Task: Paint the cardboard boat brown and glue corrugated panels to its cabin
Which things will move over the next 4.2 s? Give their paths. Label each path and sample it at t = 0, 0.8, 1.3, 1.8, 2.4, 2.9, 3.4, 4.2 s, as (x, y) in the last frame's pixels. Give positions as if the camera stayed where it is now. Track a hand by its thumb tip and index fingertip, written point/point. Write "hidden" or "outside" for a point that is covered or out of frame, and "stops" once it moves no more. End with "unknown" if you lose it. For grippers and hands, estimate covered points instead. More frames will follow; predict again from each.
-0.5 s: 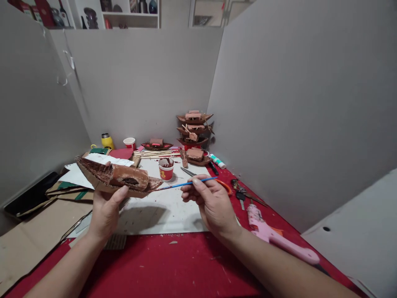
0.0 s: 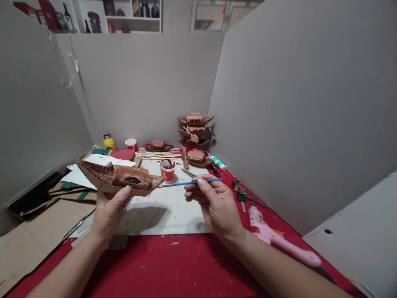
brown cardboard boat with curved cabin: (121, 180) (116, 180) (127, 192) (162, 204) (169, 240) (180, 265) (141, 249) (136, 206)
thin blue paintbrush: (190, 183) (203, 182) (201, 175) (199, 166) (180, 177) (162, 206) (209, 174) (218, 191)
left hand: (128, 184)/(115, 166) (127, 183)/(115, 164) (136, 198)/(117, 175) (166, 220)/(160, 192) (169, 235)/(184, 238) (183, 279)/(204, 271) (145, 217)/(171, 224) (139, 182)/(157, 191)
right hand: (198, 178)/(196, 180) (209, 180)/(204, 178) (177, 210)/(181, 171) (213, 230)/(200, 173) (233, 244)/(190, 180) (241, 294)/(177, 208) (214, 178)/(205, 173) (227, 189)/(222, 189)

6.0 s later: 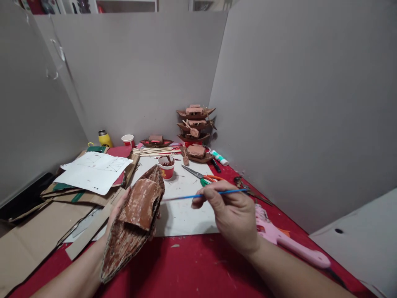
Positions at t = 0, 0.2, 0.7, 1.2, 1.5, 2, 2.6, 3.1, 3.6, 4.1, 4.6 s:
brown cardboard boat with curved cabin: hidden (134, 204) (130, 201) (133, 203) (134, 199) (132, 203) (134, 211) (136, 217) stops
thin blue paintbrush: (202, 195) (207, 175) (171, 159) (170, 161) (174, 157) (188, 155) (203, 197) (203, 203) (201, 222) (201, 209) (198, 212)
right hand: (205, 187)/(202, 194) (215, 167)/(212, 171) (164, 158)/(164, 158) (165, 165)/(169, 167) (168, 158)/(172, 160) (185, 150)/(189, 153) (213, 193)/(206, 194) (209, 201)/(202, 202) (210, 219)/(202, 219) (209, 203)/(203, 206) (206, 204)/(201, 206)

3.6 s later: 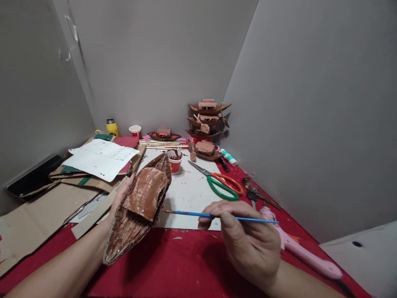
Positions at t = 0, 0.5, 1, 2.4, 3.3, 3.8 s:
brown cardboard boat with curved cabin: (141, 204) (142, 205) (141, 206) (141, 209) (146, 211) (143, 202)
thin blue paintbrush: (212, 216) (212, 203) (209, 206) (217, 190) (226, 182) (208, 238)
right hand: (222, 214)/(215, 213) (222, 198)/(215, 200) (219, 198)/(213, 200) (221, 192)/(215, 185) (235, 186)/(229, 180) (223, 239)/(210, 236)

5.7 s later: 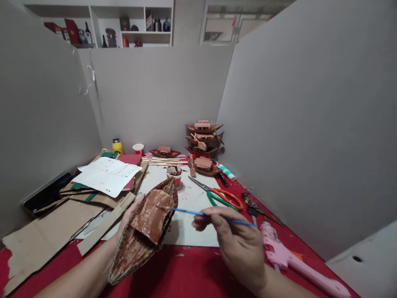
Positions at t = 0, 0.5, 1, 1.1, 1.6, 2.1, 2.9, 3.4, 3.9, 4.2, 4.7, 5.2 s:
brown cardboard boat with curved cabin: (148, 225) (149, 225) (150, 225) (150, 225) (157, 229) (159, 231) (153, 218) (153, 224) (156, 225) (156, 226) (156, 226) (152, 221)
thin blue paintbrush: (208, 216) (207, 219) (200, 230) (200, 224) (199, 224) (193, 232) (196, 260) (195, 213) (184, 225) (198, 222) (210, 224) (212, 229)
right hand: (213, 218)/(206, 215) (212, 216)/(204, 216) (208, 226)/(200, 228) (210, 223)/(203, 224) (202, 226)/(194, 225) (197, 235)/(190, 231) (203, 264)/(189, 262) (199, 224)/(193, 214) (189, 233)/(179, 227) (199, 229)/(194, 221) (207, 225)/(205, 222) (212, 232)/(209, 227)

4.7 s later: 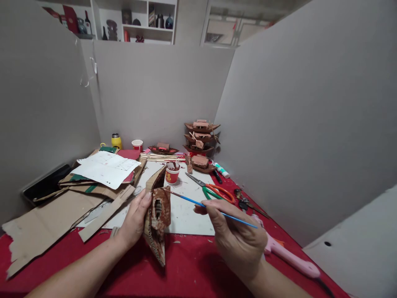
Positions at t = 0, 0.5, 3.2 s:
thin blue paintbrush: (208, 209) (210, 212) (201, 219)
left hand: (153, 191)/(162, 188) (142, 185)/(153, 183) unknown
right hand: (205, 210)/(204, 206) (210, 216)/(208, 210) (207, 218)/(203, 214)

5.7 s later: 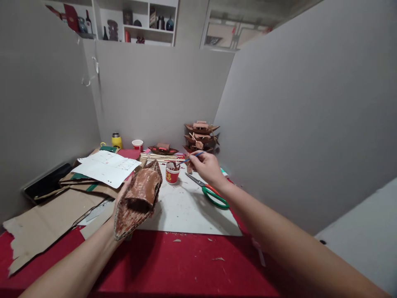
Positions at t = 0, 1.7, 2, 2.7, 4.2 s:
brown cardboard boat with curved cabin: (140, 195) (138, 213) (140, 207) (146, 193) (170, 213)
left hand: (135, 177)/(149, 178) (146, 199)/(151, 190) unknown
right hand: (192, 152)/(188, 158) (154, 221)/(157, 225) (156, 217)/(151, 220) (207, 207)/(202, 192) (189, 240)/(190, 200)

